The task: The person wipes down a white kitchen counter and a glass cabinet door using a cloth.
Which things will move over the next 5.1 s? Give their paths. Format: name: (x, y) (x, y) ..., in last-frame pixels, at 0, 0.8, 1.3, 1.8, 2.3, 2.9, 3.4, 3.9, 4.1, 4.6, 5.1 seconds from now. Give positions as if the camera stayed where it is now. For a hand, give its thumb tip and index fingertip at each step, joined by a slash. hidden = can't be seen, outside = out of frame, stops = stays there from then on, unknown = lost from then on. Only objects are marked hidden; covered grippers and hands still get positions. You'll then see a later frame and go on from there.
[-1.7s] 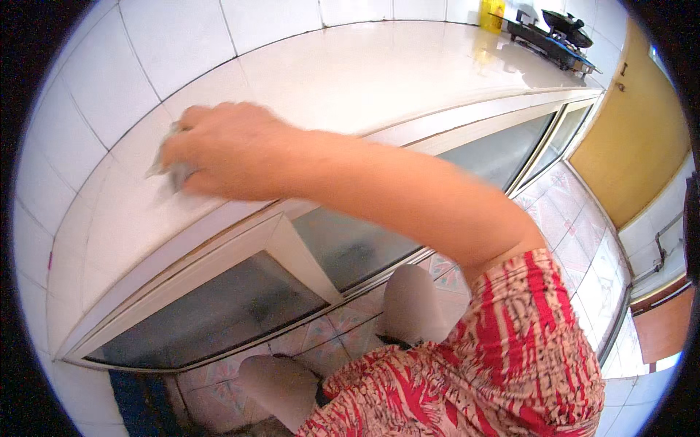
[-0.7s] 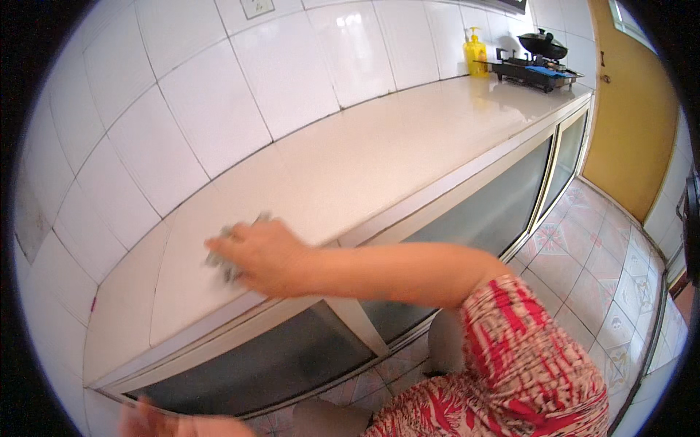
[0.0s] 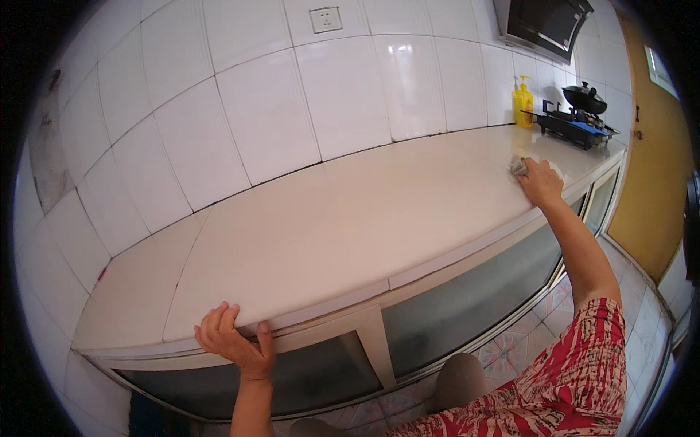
gray cleaning cloth: (520, 167) (220, 264) (473, 176) (308, 321) (345, 366) (355, 373) (355, 382) (347, 386) (352, 388) (334, 389) (345, 371)
left hand: (256, 323)/(232, 306) (254, 326)/(235, 309) (252, 320)/(235, 305) (256, 334)/(232, 308) (317, 382)/(332, 361) (297, 391)/(307, 382) (340, 394)/(341, 387) (326, 396)/(318, 392) (324, 396)/(318, 391) (288, 380)/(289, 378) (310, 381)/(311, 378)
right hand: (523, 179)/(524, 168) (250, 269)/(227, 265) (486, 186)/(473, 172) (348, 337)/(312, 307) (354, 348)/(343, 349) (355, 329)/(346, 340) (341, 349)/(338, 355) (354, 371)/(339, 367) (349, 369)/(335, 367) (374, 384)/(356, 376) (362, 379)/(325, 350)

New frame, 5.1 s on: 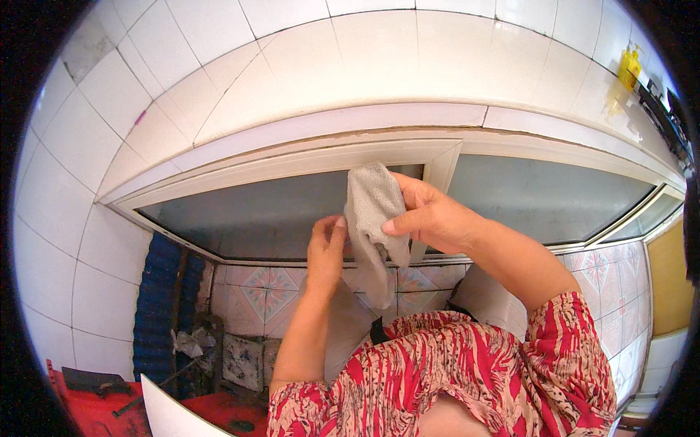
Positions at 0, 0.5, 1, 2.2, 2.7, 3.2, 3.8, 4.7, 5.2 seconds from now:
gray cleaning cloth: (374, 219) (383, 219) (379, 245) (385, 168) (360, 101) (418, 97) (407, 95) stops
left hand: (338, 223)/(340, 221) (365, 245)/(357, 239) (345, 232)/(341, 232) (232, 199)/(232, 193) (178, 47)/(180, 50) (295, 138)/(294, 129) (279, 89)/(280, 86) (277, 83)/(274, 85) (279, 89)/(251, 81)
right hand: (386, 228)/(360, 186) (393, 218)/(376, 191) (411, 213)/(413, 183) (505, 110)/(497, 108) (508, 19)/(501, 23) (525, 112)/(524, 108) (541, 121)/(532, 110) (526, 103)/(530, 104) (527, 101)/(531, 98)

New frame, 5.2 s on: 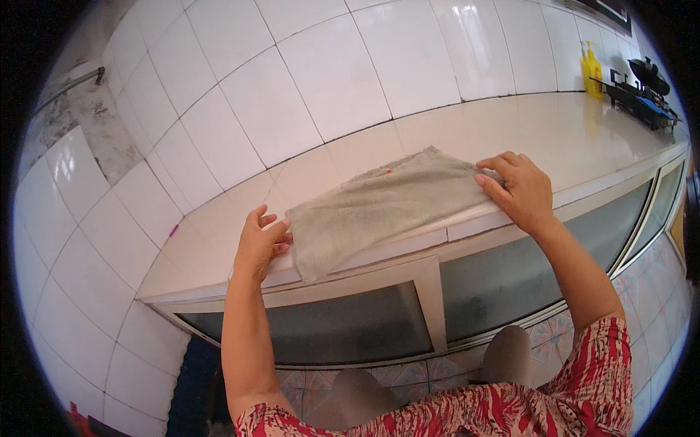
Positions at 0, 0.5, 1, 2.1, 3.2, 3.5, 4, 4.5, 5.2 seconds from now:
gray cleaning cloth: (383, 208) (378, 212) (397, 200) (391, 205) (396, 201) (403, 197) (390, 212) (390, 218) (381, 249)
left hand: (286, 220)/(266, 211) (283, 234)/(272, 208) (343, 237)/(318, 202) (340, 277)/(337, 255) (327, 191)/(321, 181) (347, 258)/(342, 235) (306, 288)/(306, 276) (295, 290)/(290, 283) (188, 216)/(189, 209)
right hand: (481, 178)/(487, 171) (484, 185)/(486, 183) (442, 150)/(444, 149) (444, 137)/(447, 130) (495, 195)/(493, 190) (502, 205)/(502, 192) (503, 218)/(503, 205) (502, 208)/(502, 203) (501, 118)/(497, 113)

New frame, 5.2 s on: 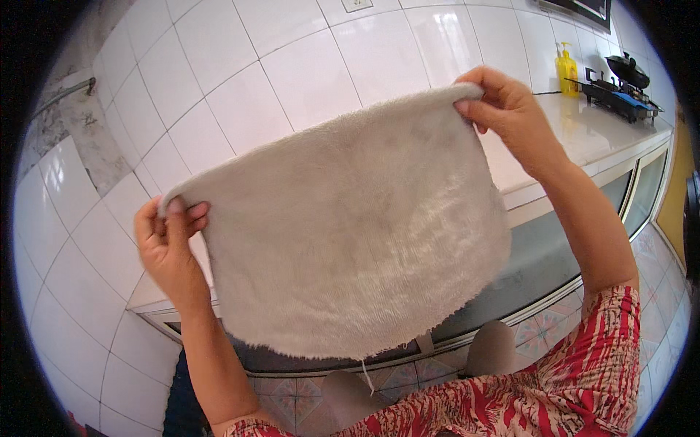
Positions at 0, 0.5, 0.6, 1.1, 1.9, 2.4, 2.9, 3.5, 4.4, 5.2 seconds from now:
gray cleaning cloth: (350, 229) (384, 212) (384, 214) (382, 204) (329, 228) (346, 197) (553, 145) (412, 144) (548, 133) (261, 242)
left hand: (173, 202)/(175, 198) (281, 185)/(279, 185) (286, 188)/(279, 183) (427, 248)/(423, 224) (241, 239)/(236, 236) (254, 276)/(257, 266) (255, 278)/(257, 265) (264, 284)/(260, 267) (258, 283)/(254, 267) (259, 279)/(227, 257)
right hand: (461, 106)/(458, 103) (460, 150)/(457, 143) (459, 156)/(456, 143) (462, 184)/(470, 177) (299, 184)/(318, 180) (341, 219)/(342, 198) (547, 152)/(554, 150) (392, 153)/(397, 149) (556, 146)/(546, 137) (261, 266)/(254, 260)

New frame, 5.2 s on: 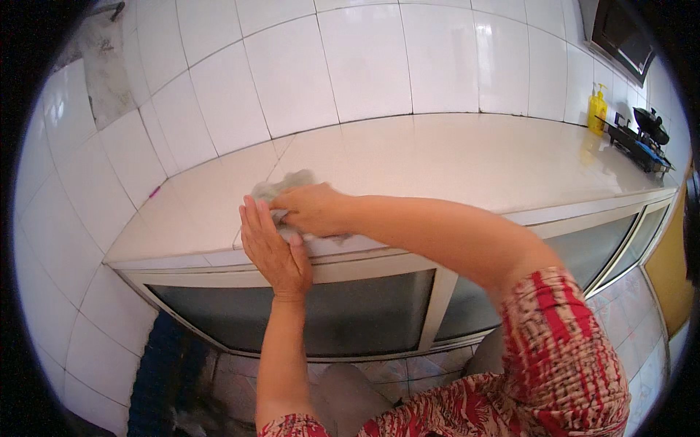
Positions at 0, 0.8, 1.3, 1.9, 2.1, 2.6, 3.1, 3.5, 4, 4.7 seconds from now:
gray cleaning cloth: (290, 197) (498, 169) (584, 166) (343, 162) (259, 184) (433, 123) (559, 144) (485, 163) (448, 176) (475, 159)
left hand: (290, 234)/(256, 203) (283, 238)/(258, 205) (278, 244)/(267, 218) (330, 273)/(308, 244) (313, 270)/(296, 243) (292, 249)/(282, 228) (286, 249)/(277, 230) (290, 245)/(282, 227) (302, 239)/(299, 227) (310, 251)/(307, 238)
right hand: (285, 222)/(275, 215) (520, 194)/(501, 178) (577, 170)/(572, 165) (353, 193)/(328, 189) (295, 205)/(261, 213) (450, 143)/(429, 137) (562, 164)/(550, 158) (501, 184)/(484, 175) (465, 167)/(476, 163) (488, 121)/(473, 110)

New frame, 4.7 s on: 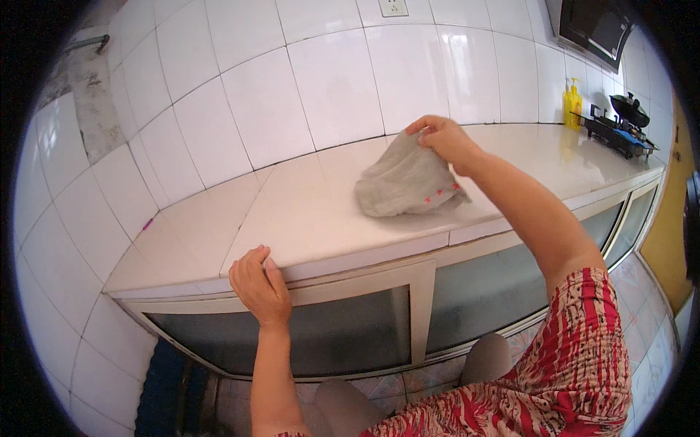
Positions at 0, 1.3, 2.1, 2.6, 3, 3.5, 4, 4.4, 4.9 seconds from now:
gray cleaning cloth: (408, 180) (333, 215) (331, 223) (326, 220) (320, 218) (321, 224) (334, 215) (329, 203) (270, 218)
left hand: (267, 260)/(266, 252) (270, 254)/(263, 241) (351, 183)/(348, 177) (330, 176)/(324, 164) (291, 192)/(291, 179) (291, 198)/(288, 194) (321, 180)/(312, 170) (375, 208)/(344, 190) (271, 230)/(262, 230)
right hand: (418, 145)/(405, 136) (454, 233)/(465, 206) (454, 235)/(462, 208) (452, 238)/(463, 210) (458, 234)/(464, 208) (462, 232)/(468, 206) (464, 229)/(469, 204) (468, 224)/(469, 202) (468, 222)/(470, 199)

